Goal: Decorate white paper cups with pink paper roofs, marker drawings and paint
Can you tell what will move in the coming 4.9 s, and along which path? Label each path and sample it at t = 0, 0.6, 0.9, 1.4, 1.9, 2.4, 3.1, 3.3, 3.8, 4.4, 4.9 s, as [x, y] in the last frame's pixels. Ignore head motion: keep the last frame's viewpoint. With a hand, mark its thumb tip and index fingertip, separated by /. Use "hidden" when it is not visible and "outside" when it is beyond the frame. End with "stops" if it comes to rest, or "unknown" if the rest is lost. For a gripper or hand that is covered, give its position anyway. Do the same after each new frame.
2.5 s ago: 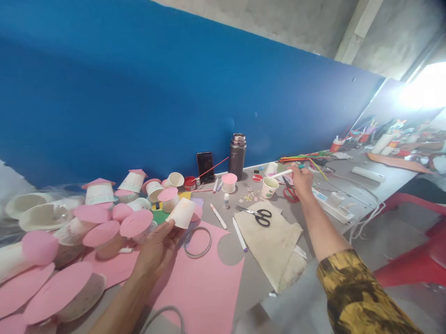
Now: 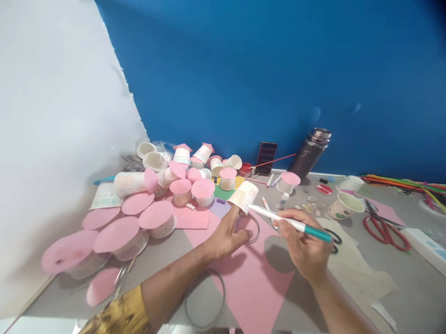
white paper cup: [244, 196] [246, 198] [246, 198] [249, 201] [248, 201] [249, 202] [248, 203] [247, 203] [254, 207] [255, 209] [258, 210]
left hand: [256, 233]/[257, 198] [256, 234]/[258, 200] [258, 234]/[258, 197] [248, 228]/[257, 193] [241, 216]/[251, 197] [231, 201]/[245, 192] [230, 195]/[246, 192] [229, 195]/[245, 193] [234, 195]/[257, 198] [234, 199]/[263, 200] [238, 205]/[270, 204]

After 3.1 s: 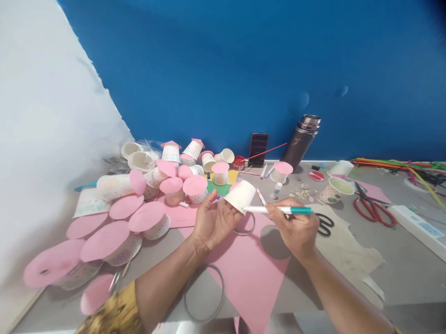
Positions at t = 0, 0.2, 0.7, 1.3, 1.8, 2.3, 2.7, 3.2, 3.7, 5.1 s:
white paper cup: [240, 196] [239, 196] [246, 200] [247, 202] [250, 202] [242, 197] [253, 206] [258, 208] [255, 205] [247, 195]
white marker with teal end: [277, 210] [276, 213] [279, 213] [276, 216] [280, 212] [293, 201] [275, 192] [279, 191] [278, 191] [280, 212]
left hand: [221, 190]/[238, 186] [221, 190]/[238, 187] [225, 189]/[249, 190] [224, 194]/[255, 192] [229, 199]/[262, 196] [209, 184]/[240, 184] [216, 187]/[254, 194] [225, 189]/[259, 197] [218, 190]/[256, 201] [216, 190]/[250, 182]
right hand: [269, 202]/[273, 214] [269, 204]/[272, 216] [268, 208]/[267, 216] [264, 209]/[265, 215] [266, 207]/[265, 213] [286, 195]/[281, 197] [268, 197]/[267, 185] [275, 190]/[270, 186] [271, 194]/[269, 185] [273, 208]/[266, 209]

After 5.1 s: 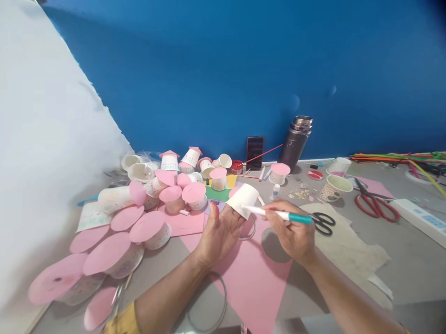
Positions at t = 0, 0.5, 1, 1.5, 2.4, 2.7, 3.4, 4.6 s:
white paper cup: [243, 199] [241, 199] [242, 199] [239, 198] [238, 199] [250, 211] [254, 209] [240, 197]
white marker with teal end: [277, 214] [274, 216] [277, 214] [272, 217] [287, 206] [278, 194] [278, 194] [273, 218]
left hand: [212, 196]/[247, 186] [215, 197]/[248, 188] [214, 193]/[242, 187] [211, 192]/[236, 189] [205, 191]/[232, 190] [215, 194]/[252, 202] [233, 204]/[259, 205] [216, 192]/[239, 189]
right hand: [269, 210]/[263, 212] [267, 212]/[261, 215] [267, 211]/[261, 214] [266, 211]/[261, 216] [280, 202]/[273, 201] [268, 200]/[268, 186] [265, 199]/[267, 185] [265, 213]/[260, 216]

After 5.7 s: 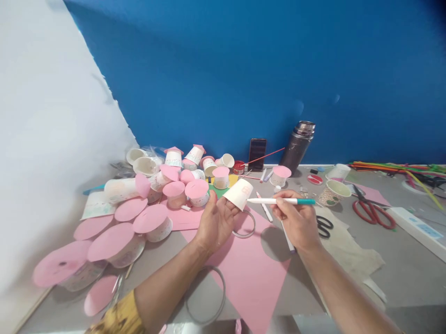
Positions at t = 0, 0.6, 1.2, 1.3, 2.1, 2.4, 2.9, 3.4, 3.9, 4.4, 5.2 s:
white marker with teal end: [281, 201] [267, 222] [270, 217] [268, 220] [272, 218] [274, 213] [276, 214] [278, 215] [282, 213] [284, 213] [286, 196]
left hand: [217, 186]/[238, 184] [218, 187]/[239, 184] [222, 188]/[242, 185] [223, 188]/[242, 184] [231, 204]/[248, 189] [237, 211]/[253, 192] [246, 219]/[254, 194] [265, 245]/[257, 198] [265, 242]/[255, 201] [263, 246]/[256, 200] [250, 224]/[244, 198]
right hand: [276, 198]/[275, 201] [265, 219]/[257, 221] [266, 218]/[258, 219] [265, 218]/[257, 220] [265, 217]/[259, 218] [269, 214]/[262, 216] [271, 213]/[266, 215] [274, 215]/[268, 217] [276, 212]/[271, 214] [276, 212]/[271, 216] [291, 188]/[283, 193]

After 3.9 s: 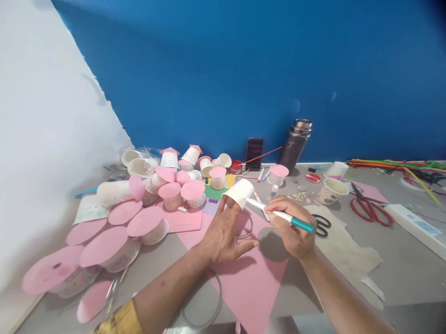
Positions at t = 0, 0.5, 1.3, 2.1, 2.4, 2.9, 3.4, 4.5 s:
white paper cup: [239, 193] [239, 193] [227, 194] [226, 198] stops
white marker with teal end: [279, 213] [280, 214] [282, 196] [233, 218] [213, 266] [221, 270] [217, 273] [221, 289]
left hand: [262, 243]/[252, 202] [260, 247]/[253, 200] [247, 225]/[241, 198] [236, 206]/[239, 209] [223, 261]/[226, 262] [224, 271]/[234, 269] [223, 276]/[228, 263] [216, 290]/[227, 279]
right hand: [272, 213]/[267, 215] [272, 213]/[267, 216] [288, 188]/[279, 193] [263, 226]/[244, 224] [319, 222]/[316, 223] [312, 223]/[312, 221] unknown

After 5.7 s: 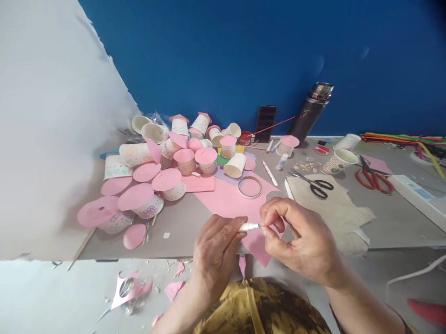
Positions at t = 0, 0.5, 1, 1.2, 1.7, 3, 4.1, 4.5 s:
left hand: [239, 229]/[247, 220] [235, 227]/[243, 218] [235, 228]/[243, 218] [237, 228]/[246, 220] [242, 228]/[249, 222] [245, 230]/[254, 232] [243, 231]/[253, 227] [243, 231]/[253, 226]

